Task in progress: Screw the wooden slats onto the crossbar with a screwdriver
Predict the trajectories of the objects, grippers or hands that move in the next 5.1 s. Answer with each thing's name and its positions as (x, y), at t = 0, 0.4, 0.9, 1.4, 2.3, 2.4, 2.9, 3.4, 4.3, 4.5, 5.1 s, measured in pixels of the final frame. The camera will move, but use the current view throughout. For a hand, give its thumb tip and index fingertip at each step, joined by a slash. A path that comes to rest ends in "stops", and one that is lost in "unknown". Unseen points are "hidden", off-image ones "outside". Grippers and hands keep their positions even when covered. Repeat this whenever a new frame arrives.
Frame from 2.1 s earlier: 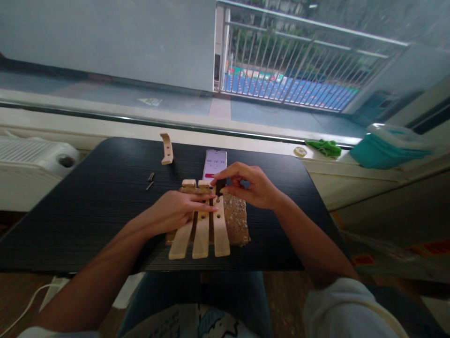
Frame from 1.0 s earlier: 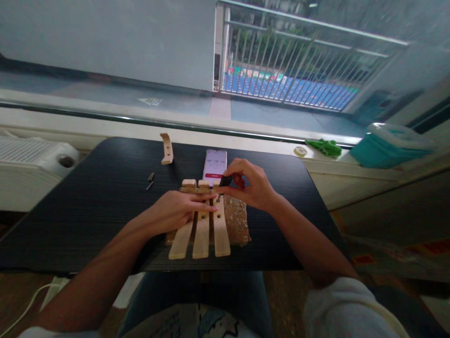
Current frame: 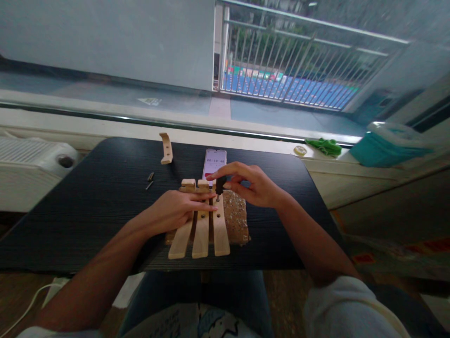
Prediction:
right hand: (224, 185)/(212, 179) (221, 187)/(214, 176) (219, 190)/(220, 176) (218, 191)/(225, 178) (224, 187)/(213, 178) (225, 187)/(213, 177) (222, 184)/(213, 177) (219, 190)/(217, 178) (217, 188)/(218, 175) (219, 191)/(216, 178) (222, 184)/(211, 179)

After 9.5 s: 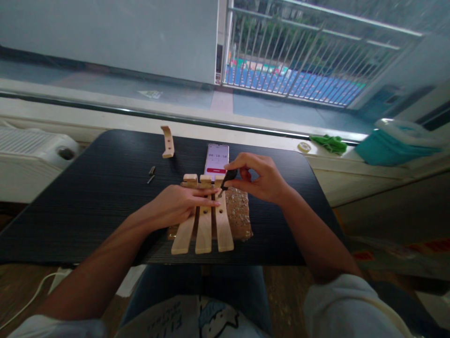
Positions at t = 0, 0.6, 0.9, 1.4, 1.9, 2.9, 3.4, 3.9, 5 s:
right hand: (224, 186)/(225, 173) (223, 183)/(223, 172) (230, 179)/(219, 172) (227, 180)/(218, 170) (223, 184)/(217, 172) (220, 185)/(220, 173) (226, 183)/(215, 177) (223, 184)/(216, 178) (220, 185)/(221, 173)

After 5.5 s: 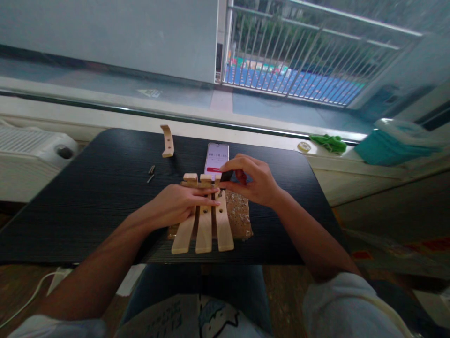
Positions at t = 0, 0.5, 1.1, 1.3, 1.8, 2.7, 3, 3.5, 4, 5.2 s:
right hand: (219, 185)/(219, 173) (226, 180)/(214, 173) (224, 182)/(213, 174) (222, 184)/(214, 173) (219, 185)/(218, 172) (224, 183)/(215, 173) (227, 182)/(216, 174) (223, 186)/(220, 175) (221, 186)/(223, 174) (226, 186)/(214, 180)

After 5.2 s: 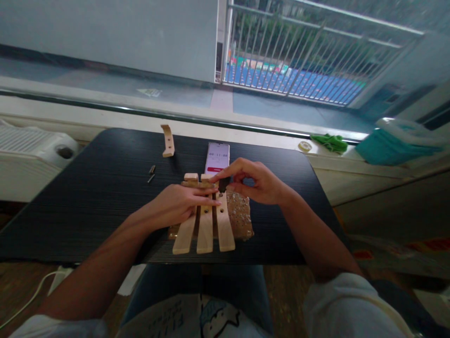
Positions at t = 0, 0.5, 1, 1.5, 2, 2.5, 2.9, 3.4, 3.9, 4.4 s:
right hand: (227, 186)/(215, 180) (223, 191)/(221, 178) (222, 186)/(224, 176) (220, 184)/(226, 174) (222, 187)/(221, 174) (228, 182)/(218, 176) (230, 179)/(215, 177) (226, 182)/(216, 174) (223, 185)/(219, 171) (223, 181)/(220, 171)

